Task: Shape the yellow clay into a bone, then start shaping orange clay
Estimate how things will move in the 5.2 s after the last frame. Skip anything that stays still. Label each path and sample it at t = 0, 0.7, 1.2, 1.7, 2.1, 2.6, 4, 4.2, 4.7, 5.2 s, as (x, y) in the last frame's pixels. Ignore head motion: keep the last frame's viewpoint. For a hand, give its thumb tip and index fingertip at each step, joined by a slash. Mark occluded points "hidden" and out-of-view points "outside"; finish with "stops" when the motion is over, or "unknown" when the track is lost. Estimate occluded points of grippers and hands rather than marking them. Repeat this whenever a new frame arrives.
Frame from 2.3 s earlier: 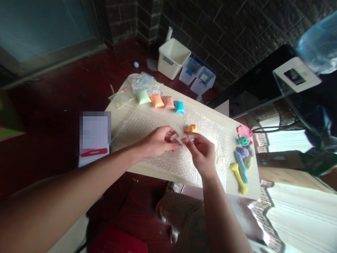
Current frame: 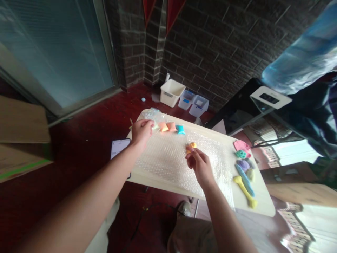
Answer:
orange clay piece: (191, 148) (193, 154) (192, 150) (199, 150) (199, 161) (202, 164) (189, 156) (191, 154) (190, 147) (193, 150)
clear plastic clay wrapper: (153, 126) (145, 119) (144, 117) hidden hidden hidden hidden hidden hidden hidden
left hand: (154, 122)/(154, 125) (143, 120)/(144, 117) (142, 117)/(144, 112) (187, 139)/(184, 137) (192, 150)/(190, 153) (199, 166)/(198, 162) (195, 162)/(193, 161) (194, 159)/(192, 147) (193, 150)/(190, 140) (197, 155)/(196, 149)
right hand: (191, 147)/(187, 150) (201, 150)/(204, 148) (188, 154)/(198, 146) (200, 147)/(194, 145) (202, 153)/(198, 151) (207, 164)/(208, 161) (192, 150)/(190, 146) (194, 148)/(193, 147) (195, 150)/(193, 149) (196, 149)/(195, 143)

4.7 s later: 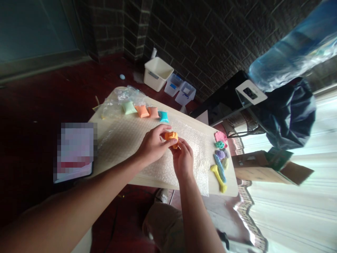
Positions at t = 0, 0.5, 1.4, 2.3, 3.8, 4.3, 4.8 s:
orange clay piece: (172, 138) (175, 141) (174, 143) (172, 133) (174, 143) (172, 149) (173, 150)
left hand: (176, 140)/(173, 129) (179, 147)/(179, 140) (175, 138)/(175, 137) (172, 131)/(168, 124) (178, 146)/(176, 147) (179, 156)/(173, 153) (176, 155)/(173, 157)
right hand: (178, 140)/(175, 140) (178, 140)/(179, 133) (176, 140)/(178, 142) (184, 138)/(186, 138) (181, 141)/(178, 139) (179, 141)/(177, 148) (177, 141)/(175, 152)

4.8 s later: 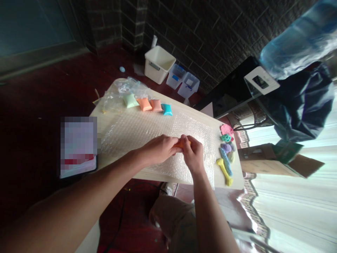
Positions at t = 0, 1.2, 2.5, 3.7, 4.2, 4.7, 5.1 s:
orange clay piece: (179, 145) (182, 139) (168, 134) (176, 152) (192, 148) stops
left hand: (182, 150)/(178, 151) (191, 146)/(181, 152) (171, 119)/(169, 117) (188, 137)/(190, 142) (188, 146)/(188, 145) (190, 153)/(182, 158) (191, 157)/(185, 157)

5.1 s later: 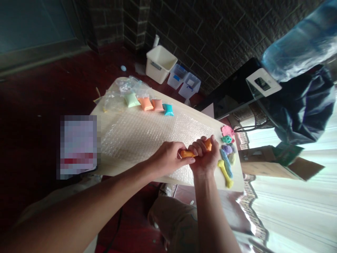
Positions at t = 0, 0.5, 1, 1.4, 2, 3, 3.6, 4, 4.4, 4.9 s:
left hand: (192, 158)/(186, 158) (192, 160)/(185, 162) (189, 152)/(183, 160) (189, 160)/(182, 161) (189, 158)/(185, 161) (193, 147)/(191, 139) (189, 153)/(197, 148) (184, 142)/(187, 133) (184, 140)/(185, 135) (188, 157)/(190, 155)
right hand: (211, 133)/(206, 143) (206, 134)/(206, 150) (202, 133)/(197, 144) (209, 132)/(208, 152) (209, 134)/(209, 151) (181, 144)/(182, 149) (180, 149)/(186, 155) (183, 141)/(186, 151) (189, 138)/(195, 153) (186, 140)/(179, 133)

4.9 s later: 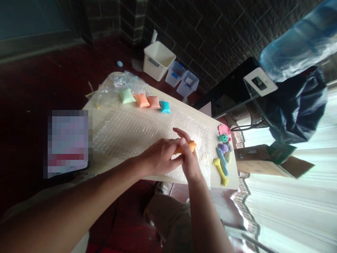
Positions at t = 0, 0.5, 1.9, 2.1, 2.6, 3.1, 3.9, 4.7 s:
orange clay piece: (187, 148) (183, 144) (178, 153) (181, 152) (182, 156) (185, 141) (182, 142) (188, 139)
left hand: (184, 156)/(186, 153) (189, 149)/(183, 156) (177, 142)/(172, 156) (180, 139)/(175, 156) (181, 146)/(180, 159) (185, 142)/(181, 150) (185, 145)/(187, 140) (183, 140)/(189, 130)
right hand: (182, 138)/(175, 131) (190, 138)/(183, 131) (195, 143)/(174, 128) (208, 141)/(186, 126) (198, 140)/(183, 129) (190, 138)/(181, 136) (194, 138)/(181, 134) (196, 137)/(188, 131)

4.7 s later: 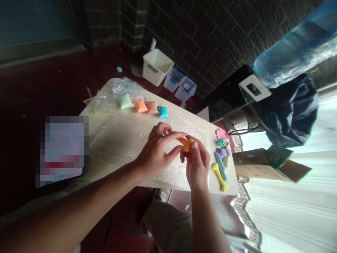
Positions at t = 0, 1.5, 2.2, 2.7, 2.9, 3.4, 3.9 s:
orange clay piece: (186, 144) (178, 143) (177, 139) (175, 138) (179, 142) (183, 178) (195, 179)
right hand: (194, 142)/(186, 137) (184, 141)/(180, 144) (182, 140)/(177, 132) (179, 139)/(173, 139) (184, 143)/(177, 144) (204, 188)/(179, 164) (206, 199)/(187, 177)

